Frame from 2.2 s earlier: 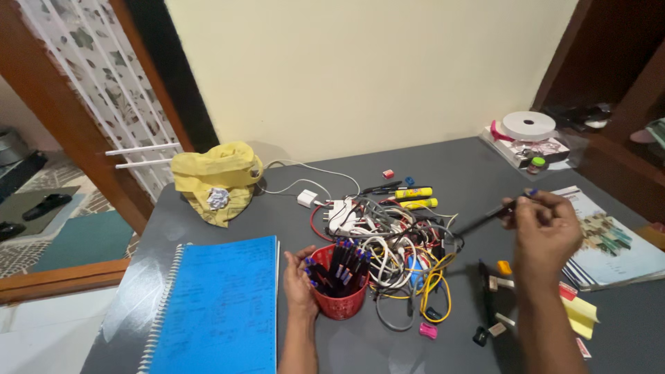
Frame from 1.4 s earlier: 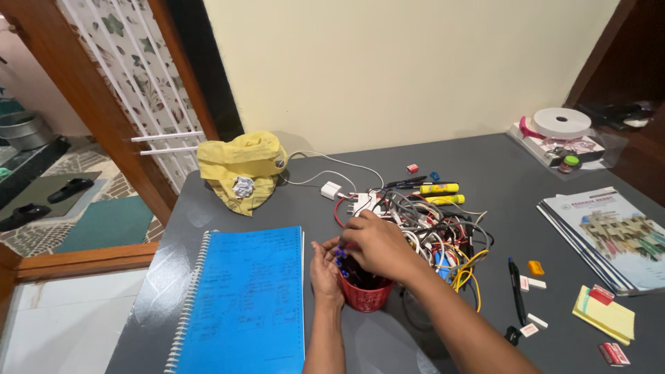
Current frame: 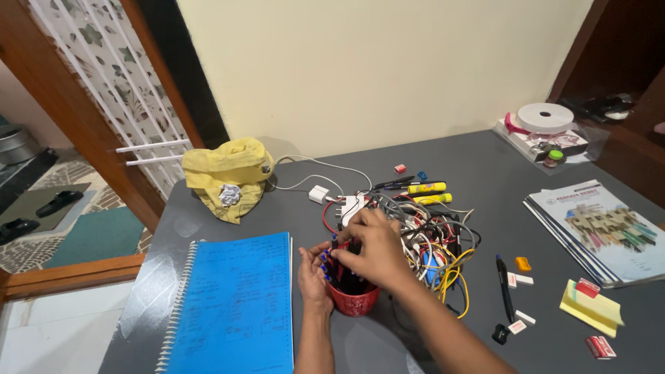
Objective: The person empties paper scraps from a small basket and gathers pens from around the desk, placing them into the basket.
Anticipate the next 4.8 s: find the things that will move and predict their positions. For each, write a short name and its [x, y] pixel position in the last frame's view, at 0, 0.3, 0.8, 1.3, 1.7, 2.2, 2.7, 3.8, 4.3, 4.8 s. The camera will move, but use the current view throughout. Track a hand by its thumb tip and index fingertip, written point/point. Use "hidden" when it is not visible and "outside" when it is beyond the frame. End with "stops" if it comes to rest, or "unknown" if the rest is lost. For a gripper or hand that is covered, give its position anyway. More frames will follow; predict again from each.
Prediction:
black pen with blue tip: [505, 289] [505, 289] [505, 289] [505, 289] [505, 289] [505, 289] [505, 289] [507, 284] [510, 228] [347, 272]
right hand: [335, 257]/[342, 242] [340, 263]/[342, 249] [337, 253]/[329, 245] [336, 260]/[319, 254] [347, 249]/[336, 242] [342, 259]/[333, 255] [339, 252]/[334, 237] [501, 291]/[515, 283] [500, 243]/[536, 199] [354, 289]/[341, 258]

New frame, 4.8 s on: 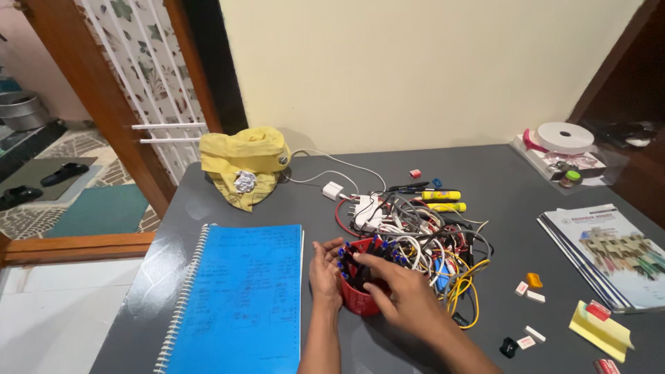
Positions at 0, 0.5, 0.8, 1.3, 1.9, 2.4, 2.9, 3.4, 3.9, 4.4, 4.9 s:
black pen with blue tip: hidden hidden hidden hidden hidden [486, 267] [554, 250] [378, 266] [374, 278] hidden hidden
right hand: [369, 287]/[359, 254] [362, 303]/[345, 280] [379, 286]/[377, 258] [571, 269]/[566, 264] [499, 268]/[495, 257] [505, 266]/[497, 258] [554, 254]/[560, 244] [388, 270]/[387, 255] [403, 296]/[381, 280] [464, 259]/[454, 253] [470, 264]/[488, 276]

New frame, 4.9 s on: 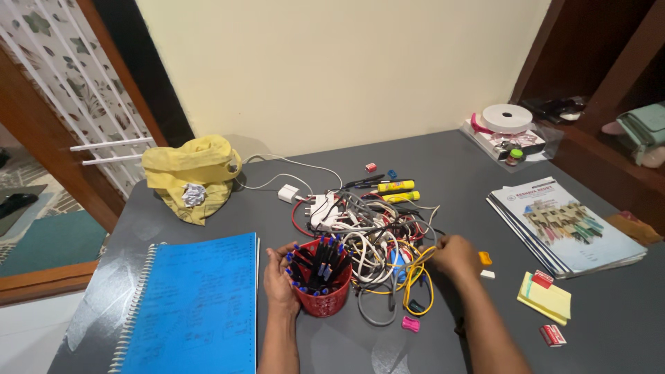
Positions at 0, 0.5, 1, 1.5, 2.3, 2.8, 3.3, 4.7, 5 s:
black pen with blue tip: [432, 252] [449, 252] [456, 204] [364, 257] [322, 270] [315, 273] hidden hidden hidden
right hand: [421, 248]/[439, 258] [448, 256]/[452, 252] [454, 209]/[452, 202] [362, 266]/[386, 240] [337, 277]/[330, 244] [338, 297]/[320, 270] [346, 295]/[340, 264] [343, 234]/[335, 226] [303, 249]/[292, 232]

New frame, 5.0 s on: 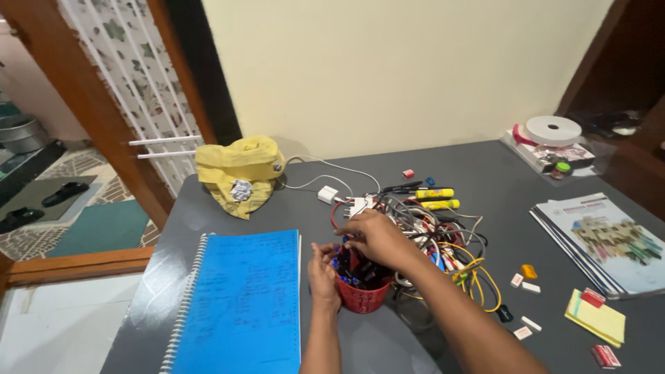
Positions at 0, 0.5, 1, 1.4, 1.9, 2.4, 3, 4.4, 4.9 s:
yellow glue stick: [434, 193] [434, 193] [434, 193] [434, 193] [434, 193] [434, 193] [434, 193] [499, 272] [511, 256]
yellow glue stick: [441, 205] [441, 205] [441, 205] [441, 205] [441, 205] [441, 205] [430, 199] [476, 264] [476, 264]
right hand: [349, 247]/[339, 229] [362, 238]/[356, 230] [372, 236]/[371, 231] [375, 238]/[373, 228] [473, 222]/[468, 215] [485, 240]/[481, 234] [439, 201]/[435, 195] [486, 224]/[480, 217] [479, 239]/[482, 238]

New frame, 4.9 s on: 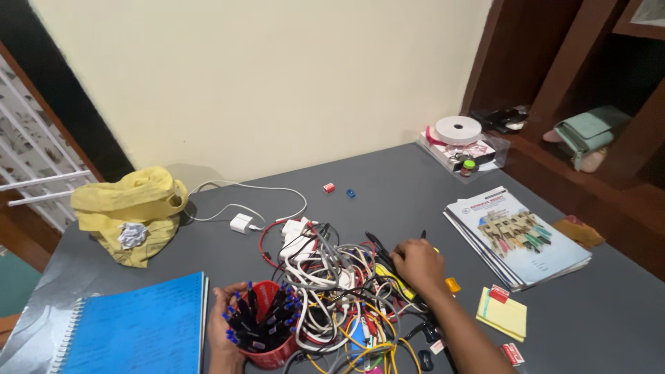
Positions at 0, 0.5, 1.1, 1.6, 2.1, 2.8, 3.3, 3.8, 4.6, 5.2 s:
black pen with blue tip: [378, 246] [394, 249] [333, 230] [268, 293] [238, 317] [236, 321] hidden hidden hidden hidden
black pen with blue tip: [423, 238] [423, 238] [423, 238] [423, 238] [423, 238] [423, 238] [423, 238] [423, 238] [423, 238] [415, 252]
right hand: [393, 255]/[397, 253] [400, 258]/[405, 243] [355, 251]/[346, 229] [277, 243]/[267, 233] [254, 297]/[241, 281] [244, 310]/[241, 294] [257, 354]/[249, 340] [261, 348]/[252, 338] [256, 367]/[230, 327] [409, 253]/[411, 248]

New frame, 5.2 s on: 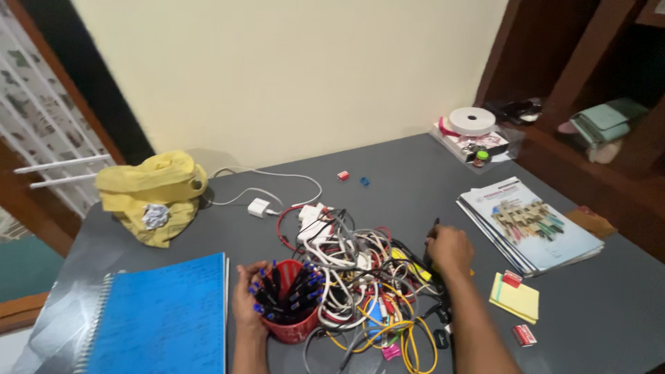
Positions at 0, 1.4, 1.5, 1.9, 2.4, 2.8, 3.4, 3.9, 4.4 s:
black pen with blue tip: [431, 239] [262, 297] [260, 300] [263, 311] hidden hidden hidden hidden hidden
black pen with blue tip: [409, 253] [409, 253] [409, 253] [409, 253] [408, 248] [406, 244] [404, 239] [318, 266] [272, 309]
right hand: [427, 239]/[427, 234] [297, 305]/[273, 286] [293, 310]/[268, 293] [297, 319]/[264, 324] [382, 220]/[372, 208] [383, 230]/[383, 227] [406, 243]/[410, 235] [330, 265]/[318, 237] [292, 330]/[255, 307]

